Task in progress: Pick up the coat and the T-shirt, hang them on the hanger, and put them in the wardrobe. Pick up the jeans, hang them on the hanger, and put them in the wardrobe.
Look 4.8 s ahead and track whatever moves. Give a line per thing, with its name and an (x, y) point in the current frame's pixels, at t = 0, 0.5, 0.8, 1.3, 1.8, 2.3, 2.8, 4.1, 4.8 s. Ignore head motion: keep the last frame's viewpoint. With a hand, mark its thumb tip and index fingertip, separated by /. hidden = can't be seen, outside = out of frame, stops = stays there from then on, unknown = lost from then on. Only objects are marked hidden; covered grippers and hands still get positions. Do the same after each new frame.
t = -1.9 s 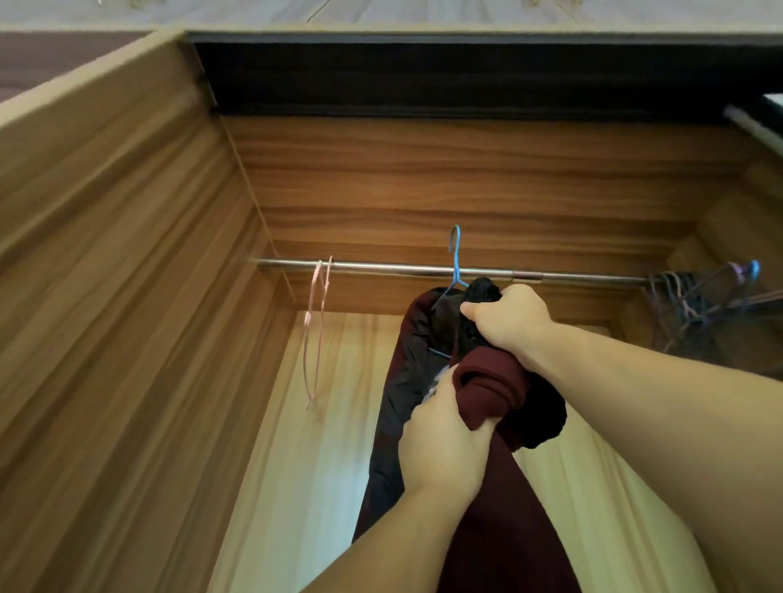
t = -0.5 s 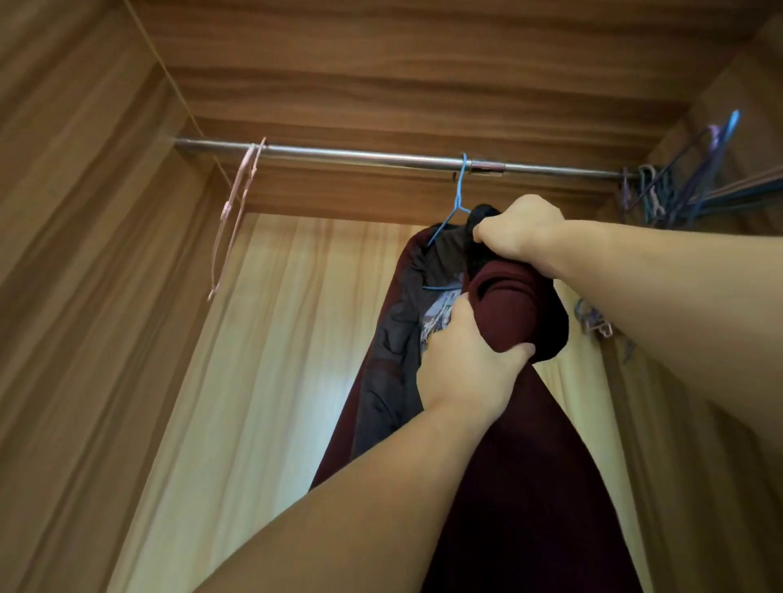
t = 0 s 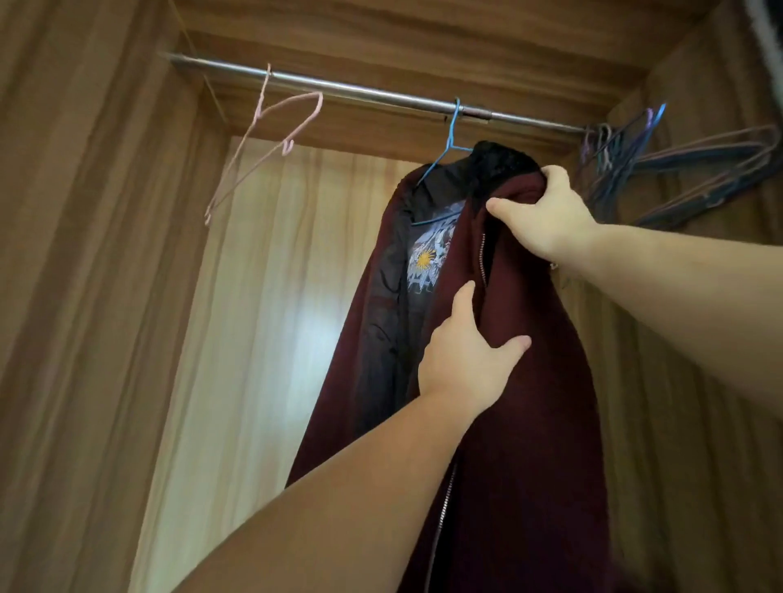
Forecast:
maroon coat: (471, 361) (483, 478) stops
left hand: (530, 335)/(471, 276) (566, 553)/(488, 419) outside unknown
right hand: (492, 196)/(544, 165) (565, 411)/(640, 320) unknown

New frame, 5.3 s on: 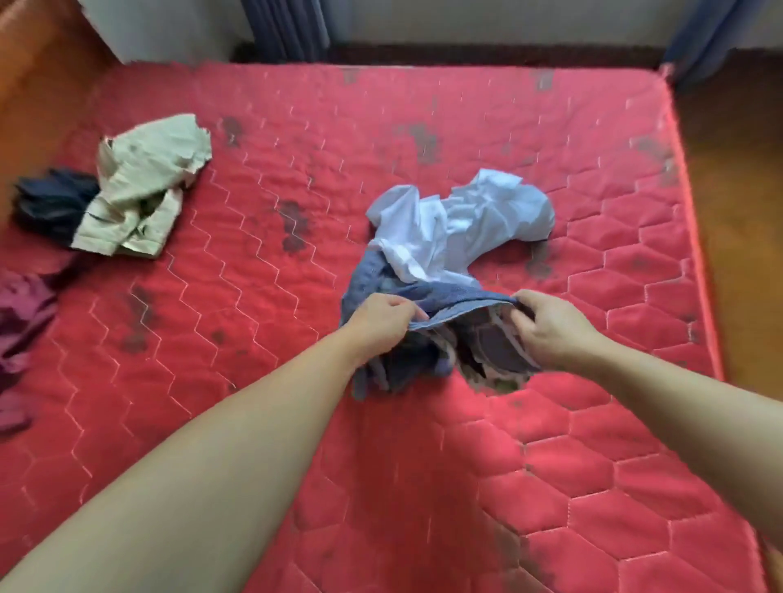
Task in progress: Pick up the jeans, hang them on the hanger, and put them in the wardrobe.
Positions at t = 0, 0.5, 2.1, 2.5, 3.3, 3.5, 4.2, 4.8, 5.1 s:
blue jeans: (440, 330) (549, 96) hidden hidden hidden hidden hidden hidden hidden

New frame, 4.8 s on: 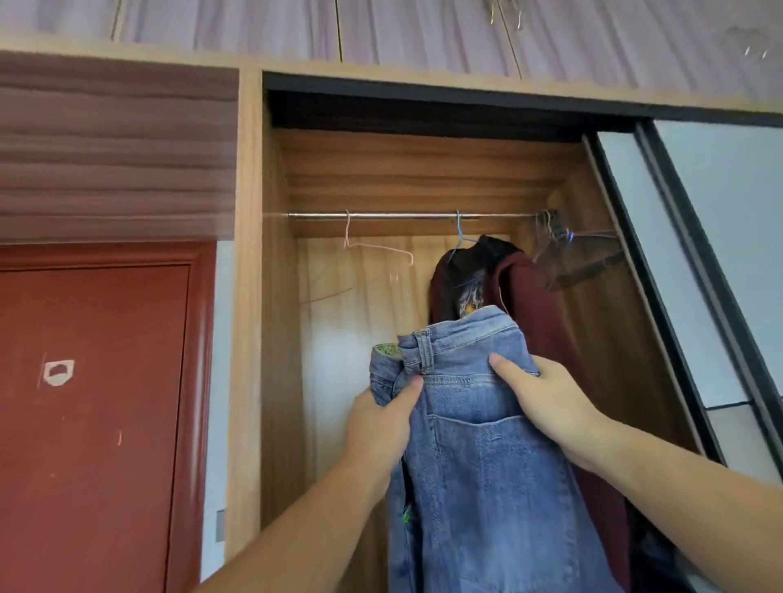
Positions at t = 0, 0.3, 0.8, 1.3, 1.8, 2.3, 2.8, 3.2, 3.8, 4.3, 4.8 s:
blue jeans: (489, 459) (434, 407) (383, 371) (358, 359) (360, 365) (389, 385) (424, 448) (498, 564) outside hidden hidden
pink hanger: (355, 263) (355, 263) (355, 263) (355, 265) (353, 261) (375, 296) (440, 325) (589, 385) outside outside hidden
left hand: (419, 374)/(423, 380) (386, 334)/(387, 338) (361, 305)/(360, 314) (342, 308)/(338, 318) (342, 315)/(338, 323) (372, 335)/(367, 346) (411, 372)/(404, 388) (455, 394)/(458, 412) outside outside outside
right hand: (487, 356)/(481, 376) (444, 311)/(442, 330) (421, 259)/(427, 270) (380, 257)/(386, 267) (370, 268)/(368, 274) (382, 296)/(390, 303) (420, 317)/(432, 322) (544, 339)/(571, 356) outside outside unknown

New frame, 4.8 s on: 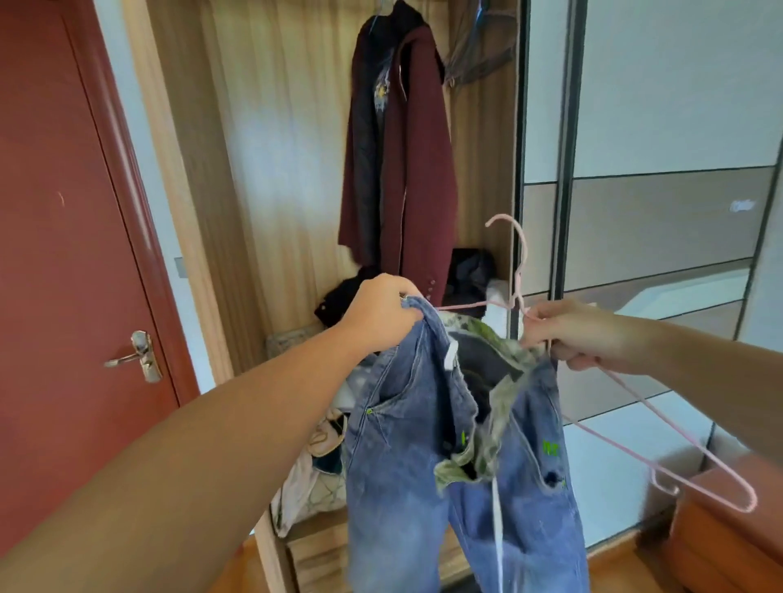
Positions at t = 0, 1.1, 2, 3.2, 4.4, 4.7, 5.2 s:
blue jeans: (462, 459) (401, 453) (422, 454) (406, 445) (439, 455) (392, 445) (399, 433)
pink hanger: (551, 361) (499, 265) (482, 358) (478, 353) (487, 321) (443, 316) (417, 298)
left hand: (415, 308)/(422, 311) (406, 323)/(406, 318) (388, 296)/(387, 297) (334, 284)/(341, 281) (414, 301)/(419, 309) (373, 296)/(376, 306) (353, 295)/(358, 304)
right hand: (517, 342)/(529, 339) (537, 243)/(555, 270) (510, 374)/(528, 395) (520, 358)/(535, 379) (463, 275)/(508, 303) (554, 358)/(565, 360) (485, 293)/(497, 305)

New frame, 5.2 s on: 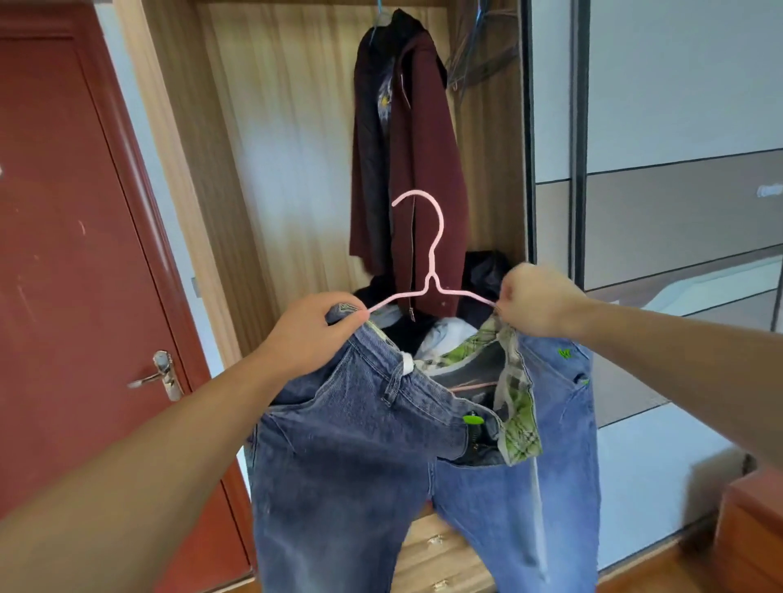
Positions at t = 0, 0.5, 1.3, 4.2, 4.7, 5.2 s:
blue jeans: (422, 452) (424, 409) (479, 363) (286, 131) (279, 111) (280, 119)
pink hanger: (433, 312) (401, 259) (414, 207) (251, 58) (254, 36) (247, 54)
left hand: (367, 311)/(373, 320) (329, 267)/(335, 269) (340, 256)/(318, 236) (261, 137)/(263, 135) (261, 123)/(267, 126) (257, 125)/(263, 128)
right hand: (504, 301)/(517, 314) (500, 275)/(510, 284) (515, 224)/(522, 249) (287, 43)/(291, 37) (280, 35)/(287, 30) (273, 46)/(276, 44)

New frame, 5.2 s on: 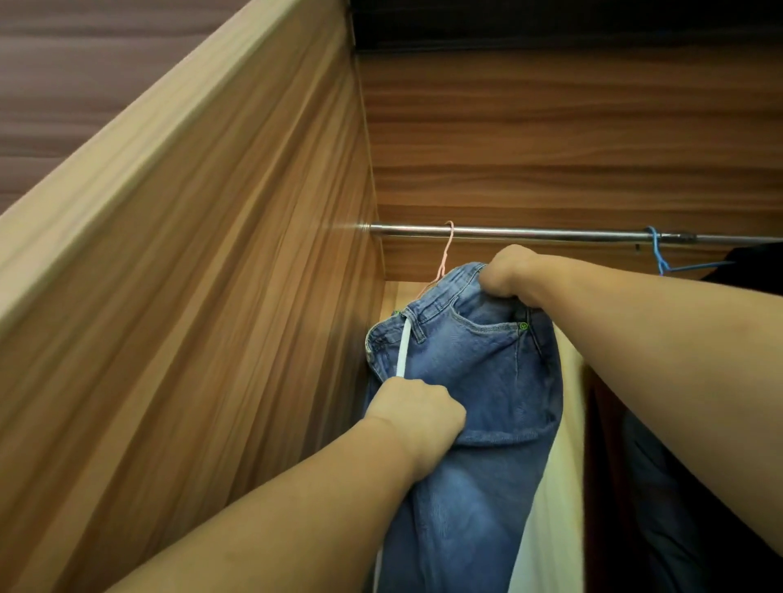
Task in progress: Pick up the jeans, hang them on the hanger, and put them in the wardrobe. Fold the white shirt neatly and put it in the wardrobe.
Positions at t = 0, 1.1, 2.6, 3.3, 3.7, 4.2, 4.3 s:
blue jeans: (471, 410) (458, 520) hidden hidden hidden hidden hidden
pink hanger: (440, 274) (443, 249) hidden hidden hidden hidden hidden
left hand: (417, 415)/(428, 423) outside unknown
right hand: (484, 286)/(487, 288) outside unknown

